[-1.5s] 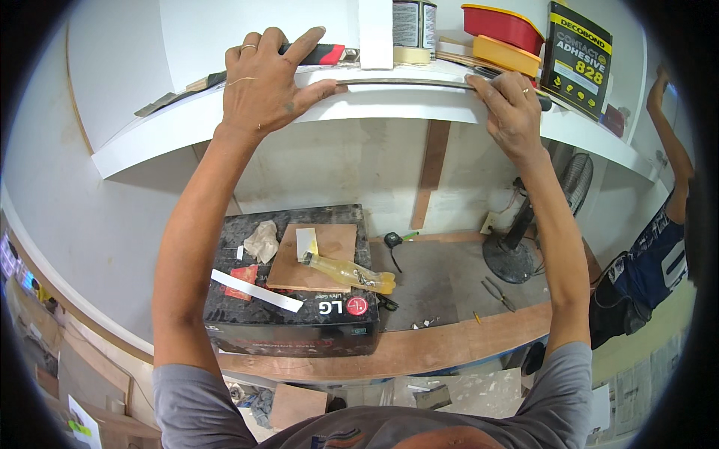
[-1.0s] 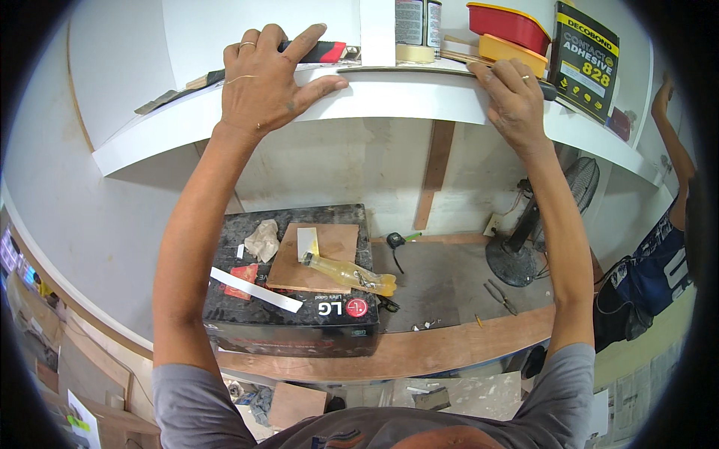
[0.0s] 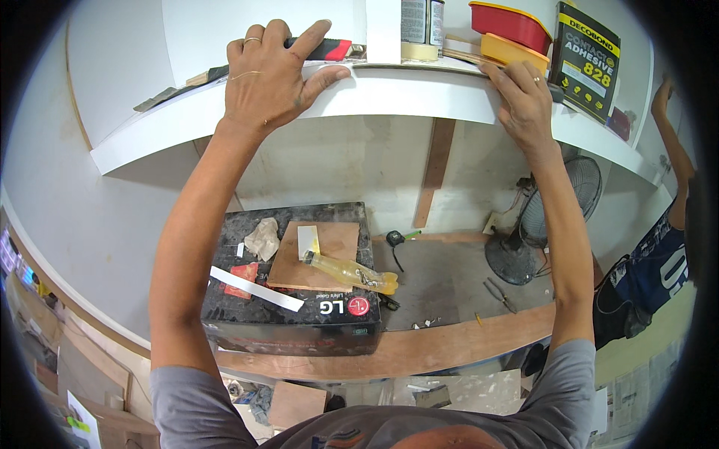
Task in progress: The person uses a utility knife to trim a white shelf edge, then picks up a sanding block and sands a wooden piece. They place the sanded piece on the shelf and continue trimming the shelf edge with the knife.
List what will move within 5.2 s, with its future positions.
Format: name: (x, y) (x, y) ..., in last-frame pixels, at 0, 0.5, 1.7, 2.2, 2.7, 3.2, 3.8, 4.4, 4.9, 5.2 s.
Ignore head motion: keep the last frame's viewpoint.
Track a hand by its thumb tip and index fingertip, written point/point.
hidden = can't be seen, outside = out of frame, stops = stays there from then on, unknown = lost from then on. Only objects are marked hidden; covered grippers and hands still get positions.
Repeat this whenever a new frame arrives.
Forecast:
long metal file with black and yellow handle: (454, 70) (457, 73) (452, 71) (454, 71) (458, 73) (456, 76) (464, 86) (462, 72) (472, 80) (480, 81)
left hand: (342, 76)/(323, 28) (341, 76)/(323, 28) (347, 87)/(323, 30) (349, 89)/(325, 30) (347, 91)/(323, 30) (346, 88)/(324, 28) (347, 86)/(325, 28) (349, 87)/(324, 30) (346, 85)/(323, 31) (342, 85)/(321, 29)
right hand: (500, 88)/(486, 65) (494, 90)/(482, 69) (491, 84)/(477, 67) (487, 85)/(476, 66) (495, 85)/(480, 66) (495, 93)/(482, 72) (503, 100)/(489, 81) (499, 86)/(486, 68) (506, 94)/(496, 73) (514, 97)/(505, 77)

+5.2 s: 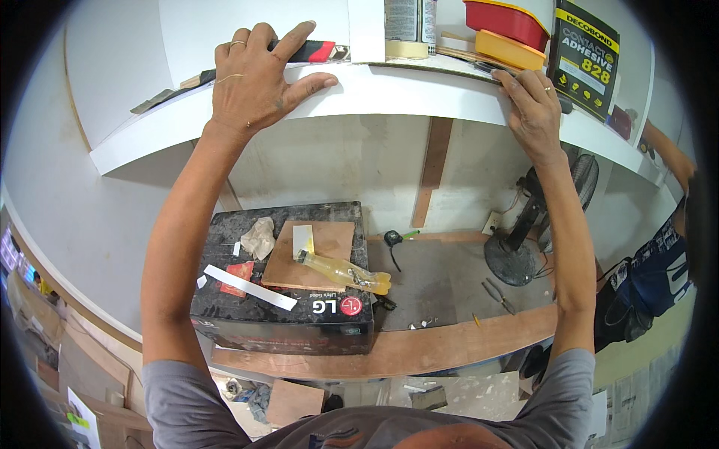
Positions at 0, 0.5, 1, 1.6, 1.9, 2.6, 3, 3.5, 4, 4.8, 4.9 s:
long metal file with black and yellow handle: (472, 76) (472, 75) (459, 73) (456, 111) (474, 103) (473, 75) (473, 69) (458, 70) (444, 68) (429, 133) (429, 135)
right hand: (507, 92)/(497, 72) (508, 92)/(496, 72) (498, 90)/(485, 66) (497, 119)/(486, 102) (511, 120)/(500, 98) (508, 93)/(496, 72) (506, 83)/(496, 67) (488, 85)/(480, 65) (482, 85)/(464, 61) (467, 138)/(452, 122) (466, 139)/(453, 127)

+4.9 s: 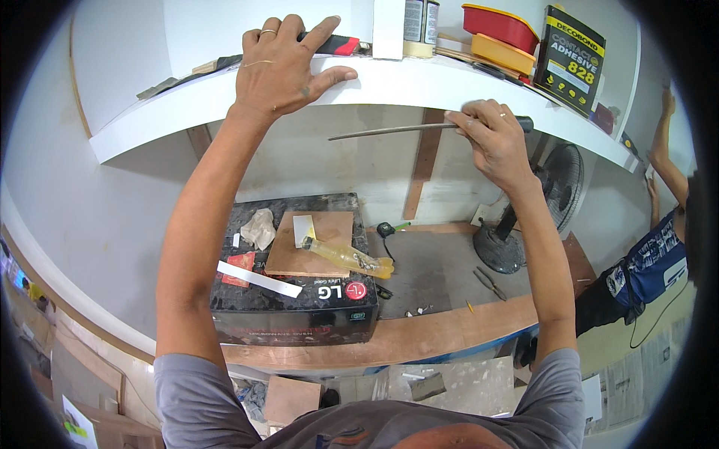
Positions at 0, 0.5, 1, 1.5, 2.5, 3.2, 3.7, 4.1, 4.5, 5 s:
red and black utility knife: (326, 44) (281, 33) (366, 34) (373, 33) (385, 26) (376, 29) outside (288, 36) (333, 58) (333, 58)
long metal file with black and yellow handle: (433, 126) (398, 108) (397, 114) (397, 124) (392, 119) (393, 117) (387, 116) (389, 124) (409, 220) (413, 311)
left hand: (352, 78)/(331, 25) (299, 54)/(271, 31) (371, 62)/(343, 36) (374, 58)/(345, 34) (377, 45)/(348, 45) (371, 45)/(332, 30) (318, 6)/(285, 12) (284, 52)/(267, 45) (347, 28)/(353, 11) (380, 49)/(393, 51)
right hand: (465, 130)/(455, 119) (425, 112)/(424, 113) (419, 119)/(417, 118) (416, 125)/(415, 128) (410, 121)/(399, 112) (410, 119)/(402, 119) (407, 118)/(404, 121) (408, 128)/(411, 131) (442, 232)/(445, 229) (431, 323)/(430, 317)

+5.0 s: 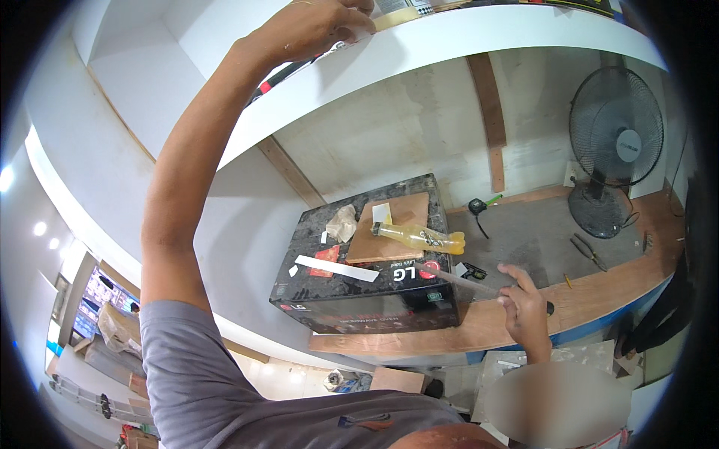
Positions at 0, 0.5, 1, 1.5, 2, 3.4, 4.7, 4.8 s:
red and black utility knife: (283, 74) (283, 74) (283, 74) (283, 74) (283, 74) (283, 74) (237, 86) (243, 86)
long metal file with black and yellow handle: (485, 288) (457, 317) (447, 327) (458, 311) (496, 140) (255, 95) (248, 99) (248, 99)
left hand: (353, 36)/(365, 32) (344, 42)/(361, 33) (349, 32)/(357, 28) (352, 28)/(356, 27) (327, 35)/(325, 23) (242, 98)/(243, 92) (251, 82)/(251, 71) (253, 83)/(253, 71)
right hand: (506, 301)/(504, 295) (473, 326)/(474, 321) (463, 340)/(460, 332) (476, 323)/(475, 314) (504, 180)/(504, 171) (359, 11)/(392, 1) (366, 16)/(408, 10) (368, 16)/(409, 10)

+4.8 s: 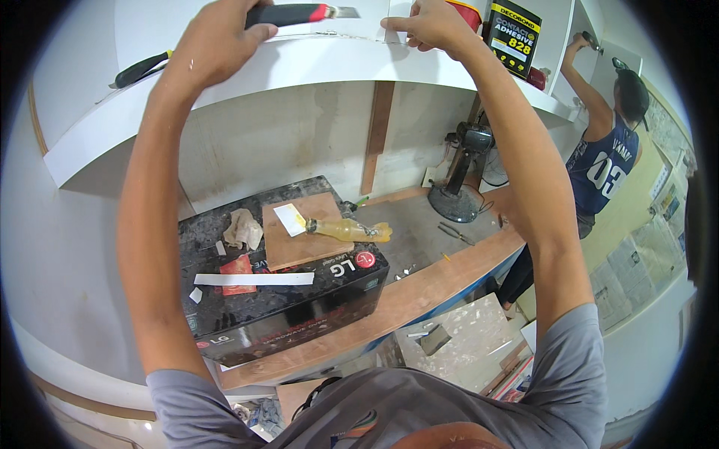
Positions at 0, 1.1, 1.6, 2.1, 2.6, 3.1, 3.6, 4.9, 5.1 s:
red and black utility knife: (288, 15) (315, 33) (316, 35) (315, 33) (318, 15) (326, 20) (334, 24) stops
left hand: (270, 21)/(262, 8) (297, 46)/(292, 22) (296, 48)/(290, 24) (293, 46)/(290, 22) (289, 26)/(294, 5) (303, 30)/(309, 9) (321, 33)/(315, 14) (329, 41)/(304, 17) (328, 40)/(300, 17)
right hand: (389, 22)/(417, 34) (394, 41)/(406, 30) (394, 42)/(406, 30) (396, 44)/(406, 31) (395, 44)/(403, 32) (398, 56)/(420, 8) (397, 56)/(431, 6) (394, 57)/(417, 23) (390, 59)/(413, 22)

